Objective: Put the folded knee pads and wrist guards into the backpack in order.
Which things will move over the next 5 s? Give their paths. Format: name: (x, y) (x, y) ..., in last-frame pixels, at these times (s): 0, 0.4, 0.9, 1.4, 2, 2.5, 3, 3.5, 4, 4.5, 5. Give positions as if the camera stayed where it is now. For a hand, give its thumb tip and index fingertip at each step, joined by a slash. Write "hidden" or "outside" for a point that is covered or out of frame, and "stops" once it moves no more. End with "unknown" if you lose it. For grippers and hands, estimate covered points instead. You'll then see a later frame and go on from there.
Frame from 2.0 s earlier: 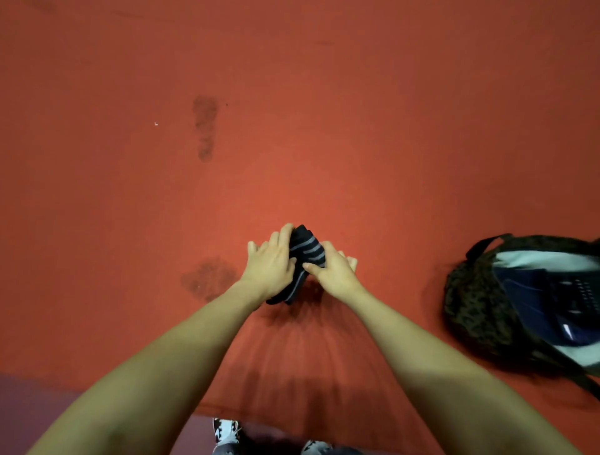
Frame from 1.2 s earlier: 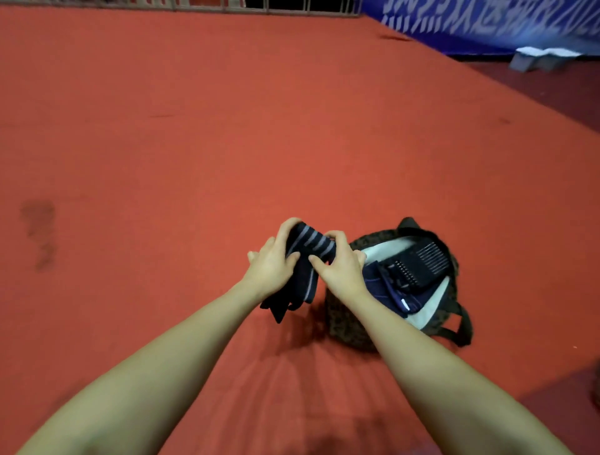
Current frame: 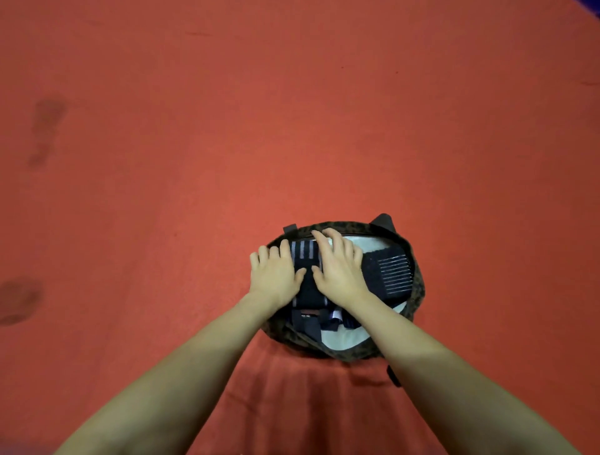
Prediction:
leopard-print zippered bag: (342, 293) (341, 290) (348, 285) (346, 283) (345, 288) (333, 284) (335, 293) (323, 290) (322, 289) (321, 288) (327, 291)
black wrist guard with thin stripes: (387, 273) (387, 273) (387, 273) (387, 273) (387, 273) (387, 273) (387, 273) (378, 268) (371, 270) (377, 276) (380, 266)
left hand: (302, 264)/(284, 237) (269, 290)/(268, 257) (268, 266)/(273, 259) (268, 262)/(268, 255) (269, 281)/(277, 260) (339, 330)/(333, 315) (358, 311)/(343, 306) (392, 280)/(391, 242) (387, 283)/(379, 253) (392, 284)/(381, 250) (386, 255)/(360, 232)
right hand: (315, 264)/(315, 232) (290, 296)/(294, 249) (292, 304)/(291, 261) (284, 298)/(285, 259) (296, 342)/(313, 312) (351, 321)/(358, 322) (399, 277)/(406, 287) (430, 264)/(425, 271) (428, 265)/(412, 241) (420, 287)/(423, 275) (436, 260)/(421, 256)

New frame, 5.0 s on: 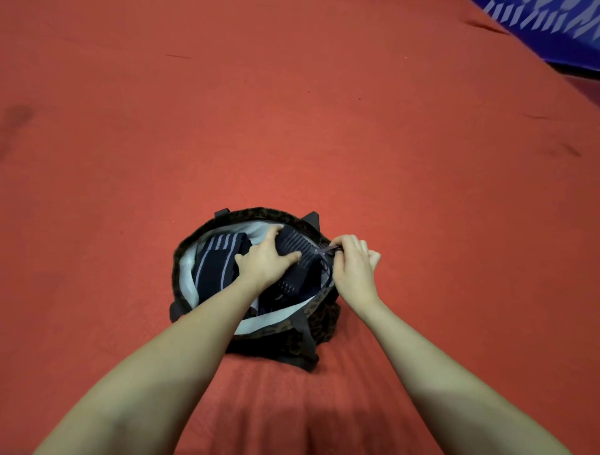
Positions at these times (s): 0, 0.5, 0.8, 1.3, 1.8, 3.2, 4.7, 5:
black wrist guard with thin stripes: (296, 258) (282, 242) (290, 268) (289, 273) (283, 262) stops
left hand: (299, 247)/(281, 226) (284, 228)/(256, 225) (291, 261)/(261, 241) (289, 263)/(288, 243) (326, 248)/(326, 242) (327, 251)/(324, 260) (311, 269)/(304, 274) (309, 259)/(305, 264)
right hand: (342, 251)/(329, 248) (336, 245)/(325, 240) (334, 248)/(321, 244) (331, 241)/(318, 236) (335, 248)/(328, 238) (362, 246)/(361, 252) (336, 272)/(334, 266) (339, 255)/(335, 265)

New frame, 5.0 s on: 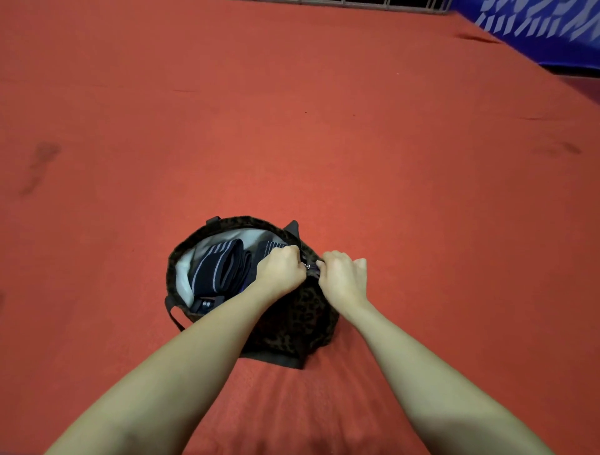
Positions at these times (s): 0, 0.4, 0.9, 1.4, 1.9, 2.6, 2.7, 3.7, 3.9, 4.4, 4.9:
leopard-print zippered bag: (253, 291) (253, 293) (254, 293) (255, 290) (248, 291) (250, 296) (248, 300) (252, 302) (250, 304) (240, 299) (241, 301)
left hand: (297, 261)/(293, 265) (294, 269)/(290, 273) (262, 284)/(267, 278) (278, 285)/(281, 263) (273, 295)/(281, 267) (252, 352)/(243, 324) (229, 340)/(231, 330) (221, 274)/(237, 271) (229, 263)/(225, 255) (223, 256)/(230, 232) (218, 262)/(223, 253)
right hand: (324, 256)/(322, 266) (328, 267)/(324, 276) (296, 255)/(289, 238) (288, 232)/(287, 233) (285, 236)/(279, 238) (282, 253)/(274, 245) (288, 251)/(278, 245) (283, 273)/(283, 277) (279, 266)/(287, 272) (261, 251)/(266, 269) (250, 280)/(253, 269)

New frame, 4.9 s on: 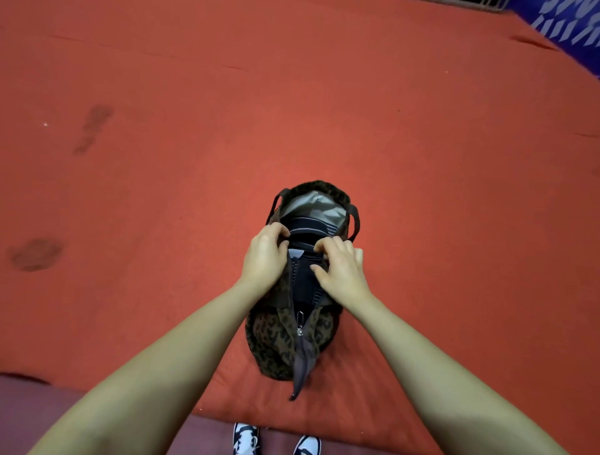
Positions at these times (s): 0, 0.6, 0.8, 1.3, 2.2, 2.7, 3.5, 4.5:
leopard-print zippered bag: (302, 281) (301, 288) (301, 293) (300, 299) (288, 294) (297, 285) (303, 286) (297, 288)
left hand: (284, 241)/(288, 233) (278, 272)/(272, 251) (283, 293)/(270, 284) (302, 338)/(289, 328) (303, 335)/(283, 332) (313, 288)/(304, 284) (318, 254)/(306, 255) (309, 245)/(340, 247)
right hand: (312, 262)/(315, 252) (300, 338)/(304, 329) (300, 334)/(304, 328) (310, 315)/(294, 315) (321, 266)/(320, 272) (328, 247)/(329, 254) (330, 199)/(330, 206) (313, 272)/(326, 270)

